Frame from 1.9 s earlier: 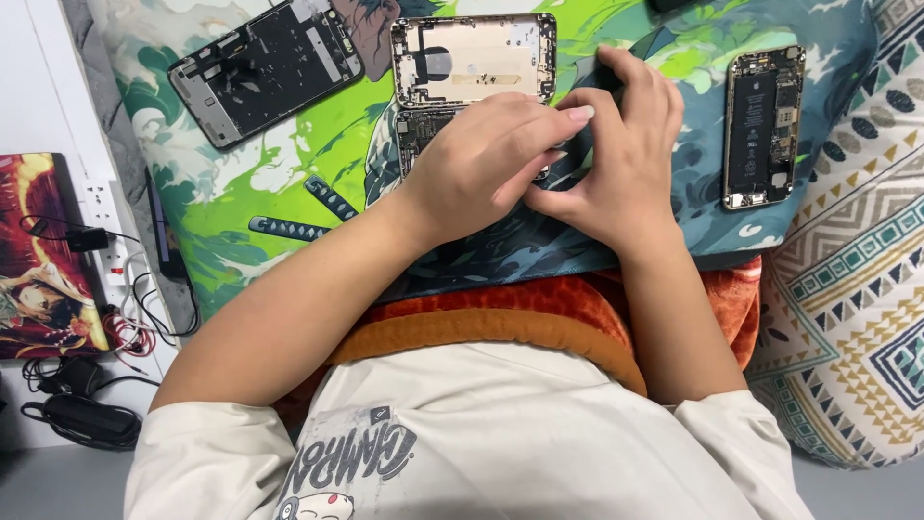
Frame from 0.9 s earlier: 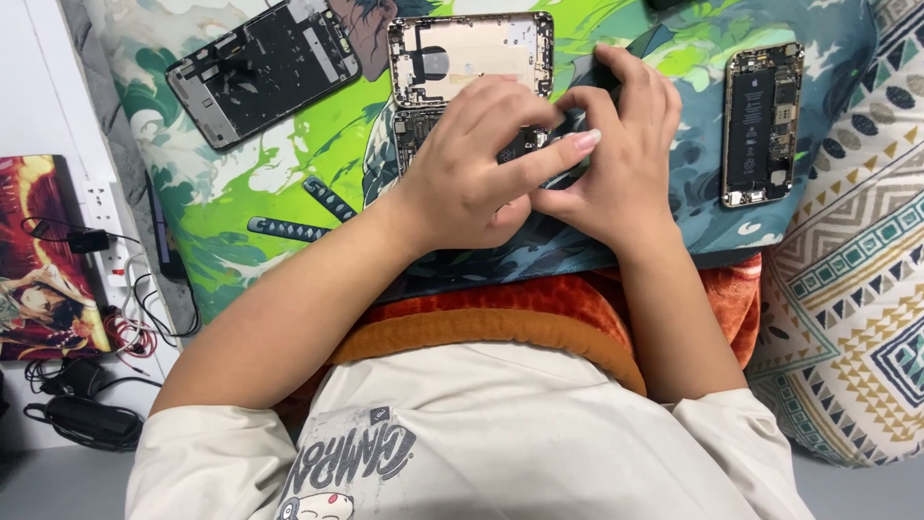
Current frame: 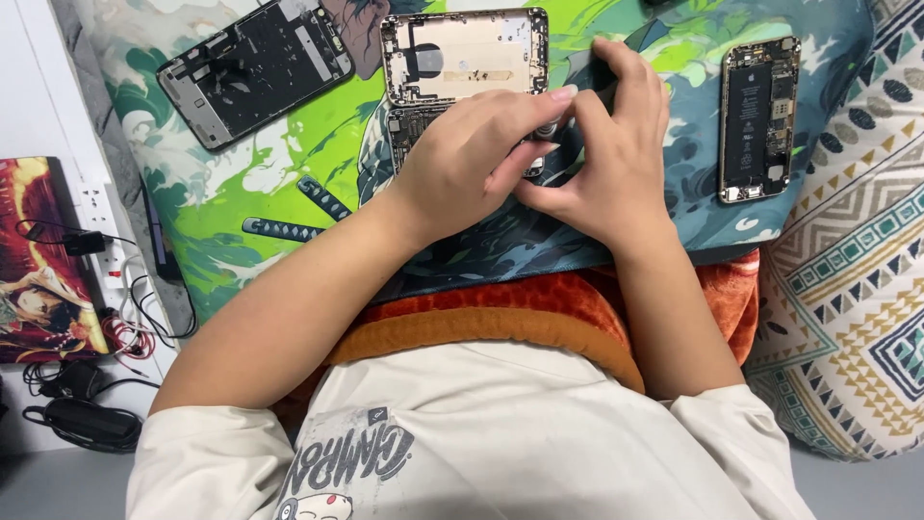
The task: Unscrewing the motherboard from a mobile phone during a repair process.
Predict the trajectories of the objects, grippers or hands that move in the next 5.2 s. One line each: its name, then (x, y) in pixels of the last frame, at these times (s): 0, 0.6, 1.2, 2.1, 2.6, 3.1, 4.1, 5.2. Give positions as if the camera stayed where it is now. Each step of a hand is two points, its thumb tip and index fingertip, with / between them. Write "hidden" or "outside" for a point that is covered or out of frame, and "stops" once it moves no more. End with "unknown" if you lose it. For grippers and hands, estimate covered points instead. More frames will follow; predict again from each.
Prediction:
gray precision screwdriver: (544, 131) (544, 132) (464, 58) (414, 22) (472, 73) (531, 140) hidden (522, 116)
left hand: (543, 141)/(560, 103) (541, 141)/(559, 105) (494, 90)/(439, 21) (436, 45)/outside (496, 108)/(456, 45) (529, 151)/(546, 117) (501, 174)/(565, 153) (526, 139)/(523, 85)
right hand: (519, 162)/(572, 121) (525, 160)/(571, 124) (540, 124)/(543, 126) (486, 63)/(493, 63) (508, 166)/(556, 73) (525, 168)/(563, 107) (529, 161)/(561, 119) (506, 171)/(556, 117)

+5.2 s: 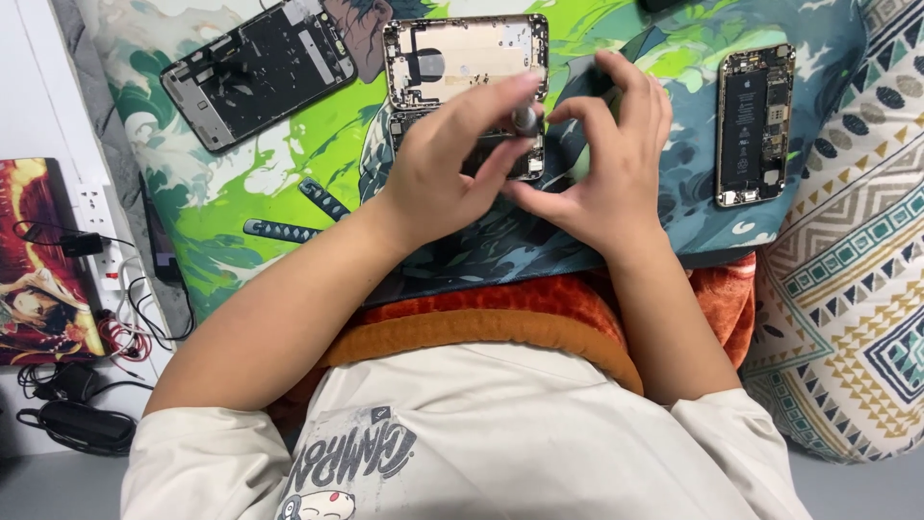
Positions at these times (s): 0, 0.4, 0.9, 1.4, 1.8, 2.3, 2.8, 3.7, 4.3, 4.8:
gray precision screwdriver: (524, 118) (494, 90) (463, 60) (418, 29) (412, 29) (531, 143) hidden hidden (530, 147) hidden
left hand: (528, 141)/(526, 88) (511, 121)/(478, 50) (491, 93)/(436, 16) (442, 55)/outside (436, 54)/outside (529, 155)/(544, 119) (530, 166)/(561, 138) (521, 181)/(570, 169) (530, 158)/(542, 131) (542, 170)/(565, 150)
right hand: (508, 173)/(557, 120) (534, 144)/(537, 146) (535, 130)/(535, 133) (486, 73)/(492, 76) (506, 69)/(513, 69) (525, 170)/(564, 114) (527, 169)/(562, 122) (546, 161)/(564, 121) (523, 171)/(551, 127) (530, 169)/(563, 138)

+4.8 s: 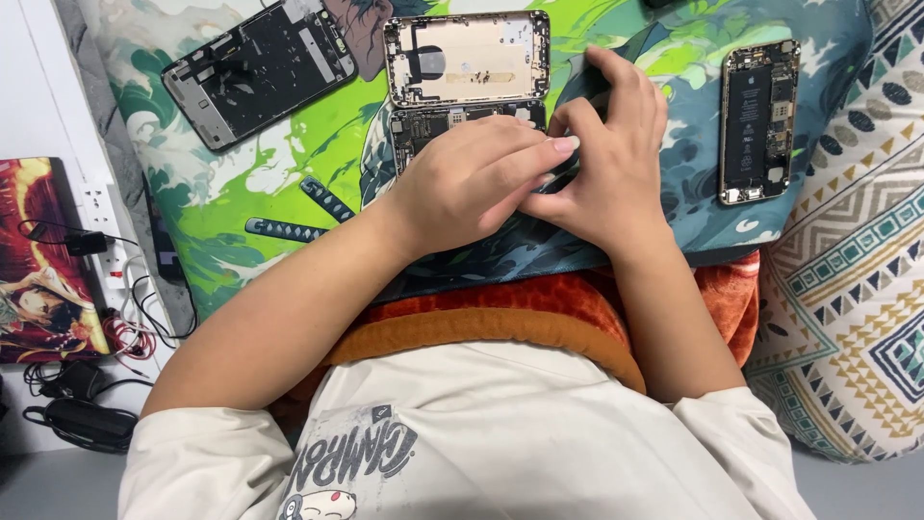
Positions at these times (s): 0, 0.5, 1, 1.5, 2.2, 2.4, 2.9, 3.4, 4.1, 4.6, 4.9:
gray precision screwdriver: hidden hidden hidden (508, 116) (507, 113) (507, 114) (507, 113) (513, 120) (535, 147) (542, 159) (547, 166)
left hand: (542, 170)/(564, 149) (538, 176)/(567, 165) (539, 172)/(573, 152) (521, 147)/(505, 90) (521, 145)/(504, 86) (519, 144)/(506, 88) (519, 144)/(502, 88) (524, 149)/(510, 93) (533, 167)/(547, 128) (536, 167)/(563, 140) (554, 159)/(579, 166)
right hand: (530, 169)/(564, 137) (521, 165)/(563, 140) (530, 170)/(563, 141) (517, 165)/(543, 145) (530, 152)/(530, 147) (530, 150)/(530, 147) (531, 148)/(530, 145) (532, 149)/(530, 149) (530, 166)/(565, 124) (528, 173)/(559, 136) (533, 159)/(558, 136)

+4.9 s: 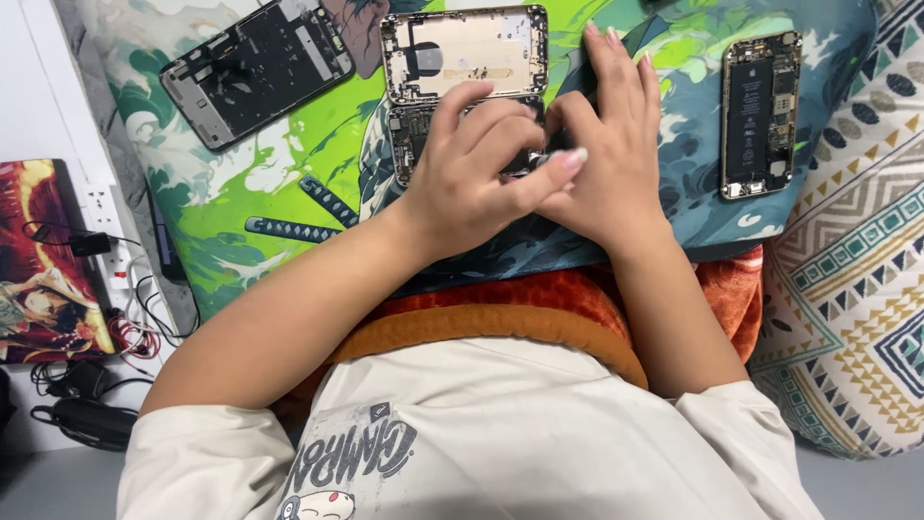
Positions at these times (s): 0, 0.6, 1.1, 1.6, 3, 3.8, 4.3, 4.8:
gray precision screwdriver: (543, 162) (550, 163) (555, 165) (553, 168) hidden (463, 26) (442, 20) (442, 24)
left hand: (551, 154)/(575, 161) (536, 173)/(570, 161) (558, 148)/(588, 166) (551, 170)/(589, 174) (542, 154)/(585, 162) (473, 57)/outside (464, 54)/outside (466, 54)/outside
right hand: (531, 155)/(556, 131) (532, 154)/(555, 123) (541, 146)/(560, 130) (522, 154)/(555, 123) (541, 150)/(560, 139) (493, 173)/(559, 139) (499, 147)/(542, 99) (470, 67)/(483, 53)

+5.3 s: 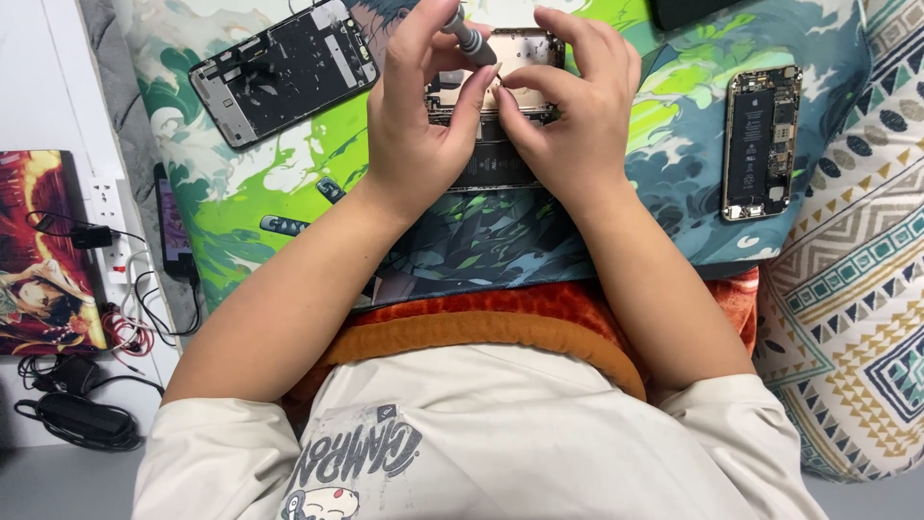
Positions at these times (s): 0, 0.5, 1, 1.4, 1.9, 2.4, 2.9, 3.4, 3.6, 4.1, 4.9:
gray precision screwdriver: (469, 39) (466, 37) (468, 39) (464, 49) (549, 133) (551, 140) hidden hidden hidden hidden hidden
left hand: (488, 70)/(450, 8) (488, 68)/(446, 7) (490, 70)/(448, 10) (488, 82)/(440, 19) (551, 151)/(561, 106) (548, 160)/(562, 116) (581, 166)/(593, 131) (555, 157)/(587, 148) (581, 157)/(586, 133) (599, 198)/(595, 145) (557, 169)/(601, 159)
right hand: (501, 76)/(508, 87) (501, 79)/(507, 89) (501, 80)/(504, 84) (506, 115)/(530, 71) (536, 182)/(575, 136) (538, 181)/(576, 135) (537, 173)/(580, 131) (542, 178)/(577, 131) (545, 176)/(580, 130) stops

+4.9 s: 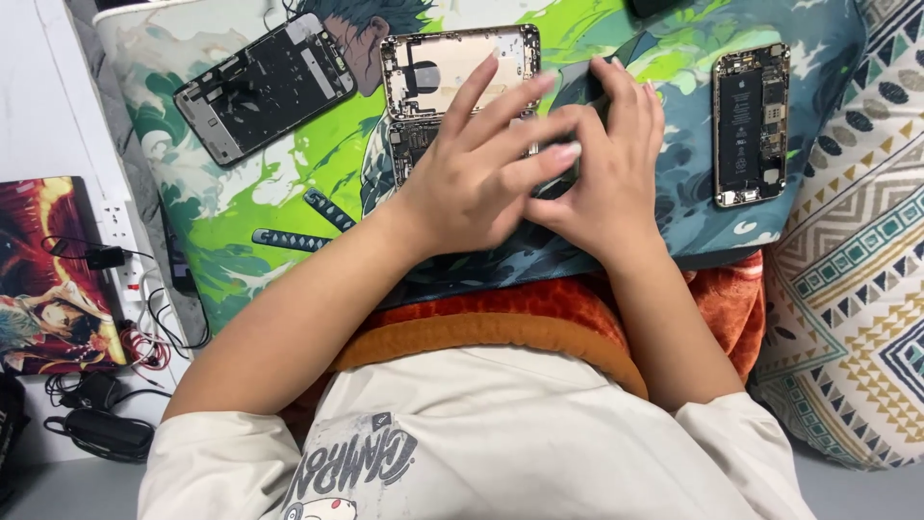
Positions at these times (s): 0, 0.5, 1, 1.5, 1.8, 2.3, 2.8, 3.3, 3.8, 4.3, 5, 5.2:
gray precision screwdriver: hidden hidden (366, 15) (443, 49) (456, 62) (457, 79) (477, 97) (476, 98) (474, 95) (472, 92) (493, 104) (524, 117)
left hand: (532, 167)/(571, 156) (540, 157)/(582, 159) (390, 41)/outside (457, 78)/(431, 18) (466, 90)/(460, 34) (473, 105)/(446, 44) (489, 123)/(471, 75) (489, 126)/(471, 76) (492, 124)/(467, 67) (490, 120)/(462, 62) (506, 131)/(492, 80) (530, 133)/(532, 94)
right hand: (530, 173)/(556, 123) (518, 172)/(555, 135) (502, 186)/(550, 134) (499, 187)/(548, 133) (500, 187)/(550, 133) (488, 141)/(507, 110) (493, 122)/(496, 122) (494, 121)/(496, 124) (493, 124)/(495, 127) (495, 123)/(492, 126) (506, 195)/(552, 124) (511, 181)/(555, 129)

